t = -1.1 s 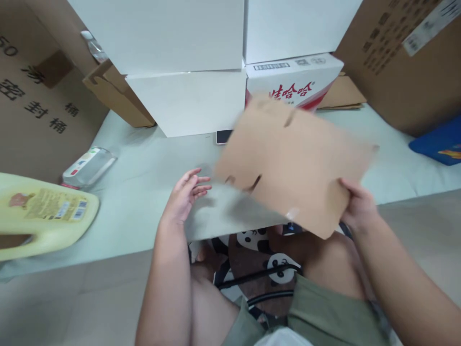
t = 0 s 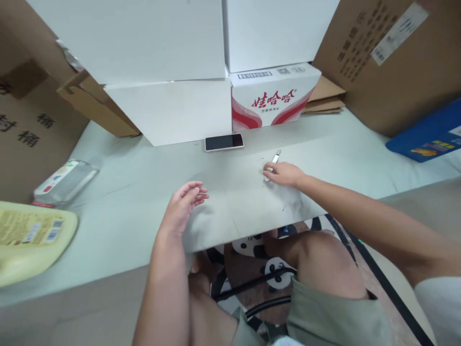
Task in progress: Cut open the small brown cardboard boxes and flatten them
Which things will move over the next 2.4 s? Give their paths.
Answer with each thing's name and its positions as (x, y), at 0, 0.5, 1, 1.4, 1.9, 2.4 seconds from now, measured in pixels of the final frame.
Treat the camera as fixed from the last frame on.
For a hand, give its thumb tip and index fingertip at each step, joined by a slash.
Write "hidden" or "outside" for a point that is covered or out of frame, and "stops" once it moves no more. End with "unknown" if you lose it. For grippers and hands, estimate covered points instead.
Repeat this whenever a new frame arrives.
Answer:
white utility knife: (272, 164) (184, 170) (16, 145) (39, 147) (155, 214) (267, 203)
open small brown cardboard box: (99, 107) (99, 107) (99, 107) (126, 131) (219, 178) (244, 196)
left hand: (201, 188)/(201, 186) (150, 201)/(157, 198) (117, 205)/(125, 206) (113, 209)/(118, 210) (65, 223)/(78, 214) (164, 196)/(171, 185)
right hand: (265, 172)/(267, 172) (215, 177)/(215, 165) (18, 154)/(43, 159) (70, 149)/(86, 149) (194, 172)/(192, 185) (262, 187)/(255, 175)

